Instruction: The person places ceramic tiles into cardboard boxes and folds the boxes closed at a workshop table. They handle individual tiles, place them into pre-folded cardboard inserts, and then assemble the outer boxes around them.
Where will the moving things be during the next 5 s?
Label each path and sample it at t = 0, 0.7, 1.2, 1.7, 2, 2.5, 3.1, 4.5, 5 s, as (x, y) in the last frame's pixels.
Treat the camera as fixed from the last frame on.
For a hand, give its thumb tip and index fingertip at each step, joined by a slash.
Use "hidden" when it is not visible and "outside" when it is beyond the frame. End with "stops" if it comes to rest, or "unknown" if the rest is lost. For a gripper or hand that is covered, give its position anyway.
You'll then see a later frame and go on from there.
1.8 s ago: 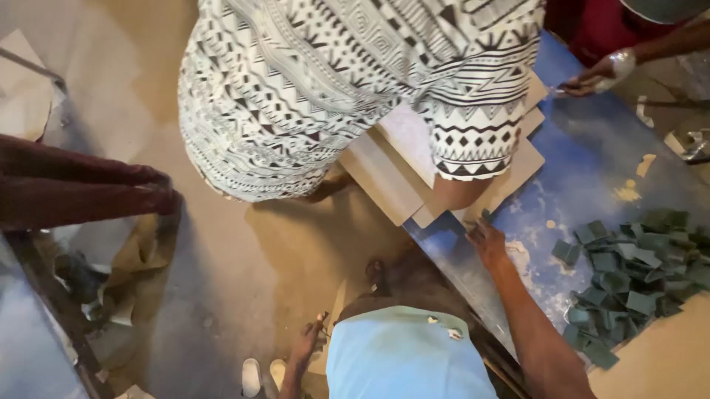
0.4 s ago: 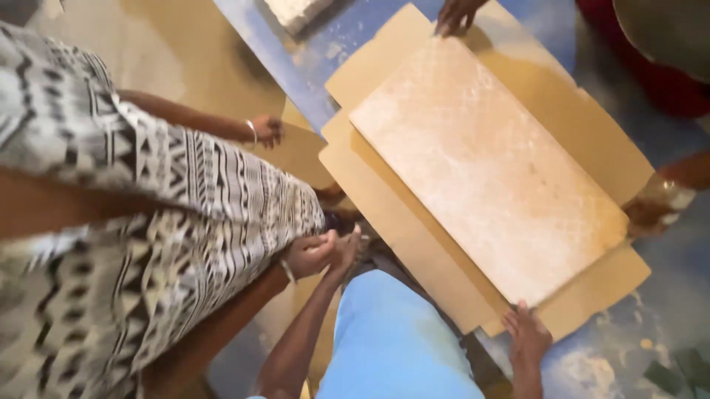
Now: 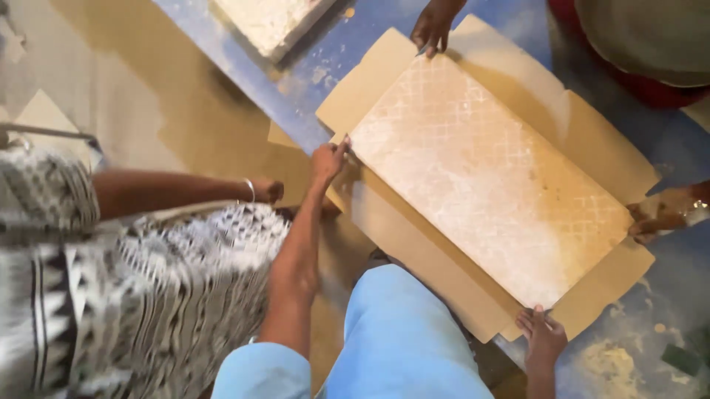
brown cardboard box: (488, 183) (488, 183) (488, 183) (488, 183) (488, 183) (496, 178) (491, 181) (508, 182) (553, 187)
beige ceramic tile stack: (486, 181) (486, 181) (486, 181) (486, 181) (486, 181) (486, 181) (486, 181) (425, 148) (455, 142)
left hand: (345, 138)/(343, 151) (340, 142)/(340, 144) (343, 138)/(343, 141) (343, 137)/(333, 132) (341, 142)/(326, 146) (345, 144)/(345, 136) (360, 142)/(341, 141) (456, 242)/(437, 199) unknown
right hand: (540, 306)/(536, 311) (539, 315)/(541, 313) (540, 315)/(542, 313) (537, 321)/(542, 317) (525, 334)/(537, 311) (529, 310)/(544, 307) (537, 298)/(530, 291) (535, 288)/(524, 281) outside

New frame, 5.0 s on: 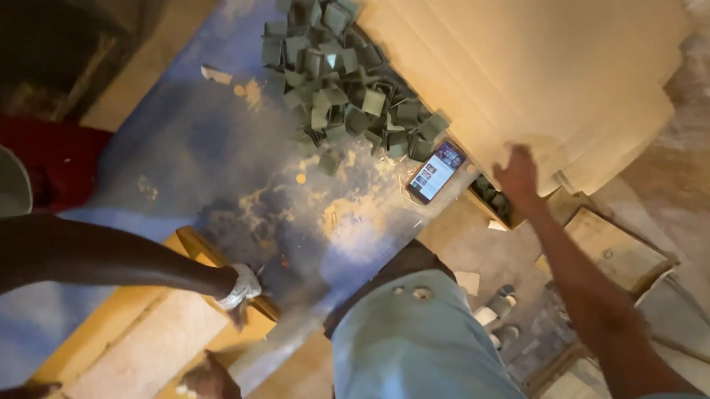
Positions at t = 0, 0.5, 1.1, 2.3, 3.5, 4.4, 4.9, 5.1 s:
brown cardboard box: (132, 330) (135, 292) (25, 238) hidden hidden hidden hidden hidden
beige ceramic tile stack: (136, 334) (128, 306) hidden hidden hidden hidden hidden hidden
brown cardboard box: (527, 83) (527, 82) (540, 75) (182, 336) (175, 315) stops
dark green corner protector: (328, 163) (328, 163) (328, 163) (328, 163) (340, 159) (390, 280) (405, 294) (406, 295)
dark green corner protector: hidden hidden hidden hidden (393, 129) (392, 128) (393, 140) (398, 145)
right hand: (488, 167)/(500, 148) (488, 171)/(509, 135) (541, 129)/(545, 122) (309, 354)/(287, 360) (343, 170)/(349, 168) (395, 133)/(396, 118) (399, 135)/(404, 133) (408, 146)/(416, 146)

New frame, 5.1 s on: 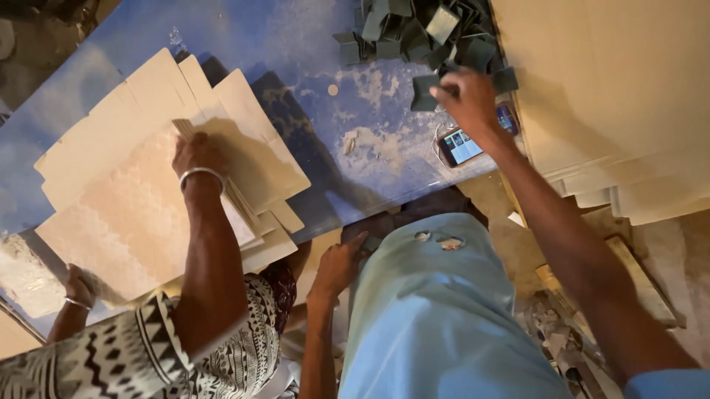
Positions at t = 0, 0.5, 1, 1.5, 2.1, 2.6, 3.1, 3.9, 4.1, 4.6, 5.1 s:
brown cardboard box: (166, 177) (166, 177) (166, 177) (166, 177) (166, 177) (166, 177) (166, 177) (166, 177) (166, 177) (166, 177) (178, 191)
dark green corner protector: (369, 244) (373, 245) (377, 247) (368, 252) (252, 260) (126, 304) (113, 283) (132, 268) (143, 264) (143, 268) hidden
dark green corner protector: (425, 93) (418, 209) (411, 210) (407, 221) (344, 187) (292, 185) (292, 176) (301, 170) (307, 169) (283, 187) (256, 208)
left hand: (364, 255)/(365, 232) (359, 243)/(359, 233) (376, 258)/(370, 244) (365, 264)/(361, 238) (259, 267)/(257, 255) (127, 299)/(140, 294) (113, 278)/(129, 278) (130, 272)/(135, 273) (137, 267)/(149, 266) (137, 273)/(148, 273) (143, 270)/(147, 271)
right hand: (430, 97)/(440, 100) (428, 211)/(413, 196) (414, 207)/(413, 194) (408, 226)/(402, 214) (328, 196)/(332, 190) (274, 202)/(278, 200) (274, 192)/(281, 185) (287, 188)/(298, 179) (304, 191)/(295, 177) unknown

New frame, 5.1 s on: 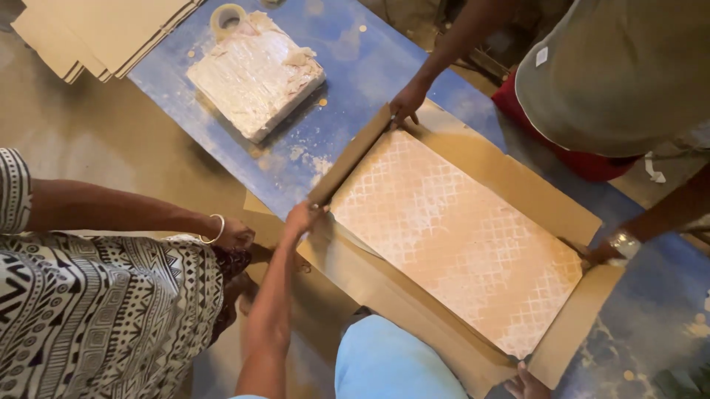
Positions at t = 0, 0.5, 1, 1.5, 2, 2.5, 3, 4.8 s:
brown cardboard box: (455, 244) (449, 235) (451, 231) (440, 237) (443, 231) (489, 244) (617, 216) hidden
beige ceramic tile stack: (455, 241) (455, 241) (452, 227) (439, 240) (447, 234) (485, 246) (616, 207) hidden
left hand: (328, 211)/(318, 208) (341, 207)/(332, 195) (337, 209)/(333, 216) (324, 203)/(316, 214) (412, 296)/(427, 279) (433, 306)/(449, 293) outside/(524, 380) outside

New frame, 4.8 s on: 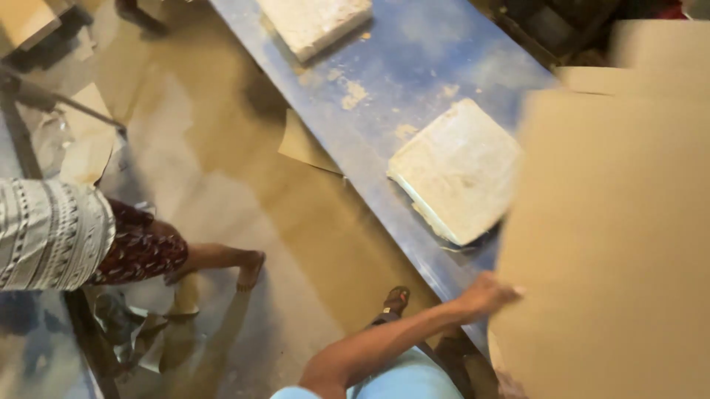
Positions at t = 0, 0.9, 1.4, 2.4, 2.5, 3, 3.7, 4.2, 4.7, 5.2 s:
brown cardboard box: (616, 244) (433, 172) (458, 167) stops
dark green corner protector: hidden hidden hidden (645, 335) (636, 339) (548, 358) (480, 363) (482, 363) (525, 365) (530, 356)
left hand: (522, 291)/(523, 293) (385, 234)/(386, 232) unknown
right hand: (496, 388)/(494, 374) outside outside (650, 335)/(670, 332) (647, 335)/(653, 335) (559, 366)/(554, 370) (493, 371)/(490, 371) (494, 371)/(487, 373) (513, 372)/(508, 369) (540, 371)/(528, 369)

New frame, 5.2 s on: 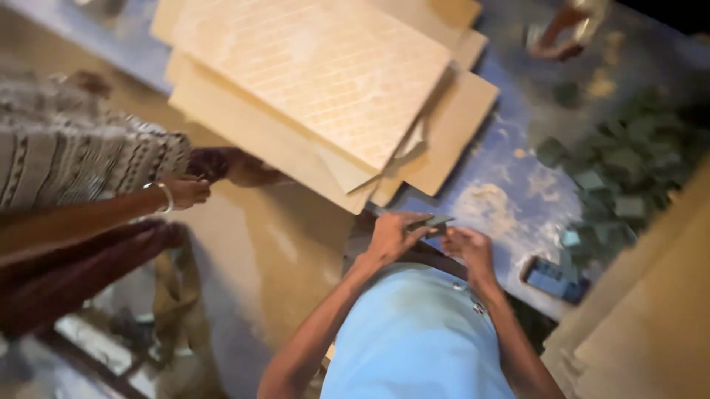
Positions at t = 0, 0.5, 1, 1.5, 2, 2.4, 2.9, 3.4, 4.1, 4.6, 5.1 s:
brown cardboard box: (322, 72) (322, 72) (322, 72) (322, 72) (322, 72) (322, 72) (322, 72) (322, 72) (338, 62) (350, 70) (339, 91)
dark green corner protector: (419, 225) (379, 203) (269, 115) (180, 44) (187, 46) (189, 52) (190, 49) (214, 61) hidden hidden hidden
dark green corner protector: (440, 223) (403, 200) (349, 171) (323, 196) (409, 208) (402, 186) (408, 186) (412, 183) hidden hidden hidden
left hand: (431, 231)/(428, 215) (391, 205)/(386, 197) (257, 113)/(262, 108) (183, 45)/(183, 56) (187, 41)/(188, 51) (186, 48)/(192, 57) (185, 47)/(189, 55) (203, 61)/(198, 63) (198, 50)/(196, 19) (208, 49)/(213, 68) (203, 53)/(207, 74)
right hand: (450, 232)/(443, 234) (406, 210)/(412, 201) (357, 162)/(355, 163) (321, 190)/(328, 196) (416, 200)/(412, 213) (396, 184)/(399, 188) (404, 186)/(410, 189) (399, 212)/(413, 187) (380, 164)/(394, 159) (408, 186)/(408, 186) (400, 172)/(400, 171)

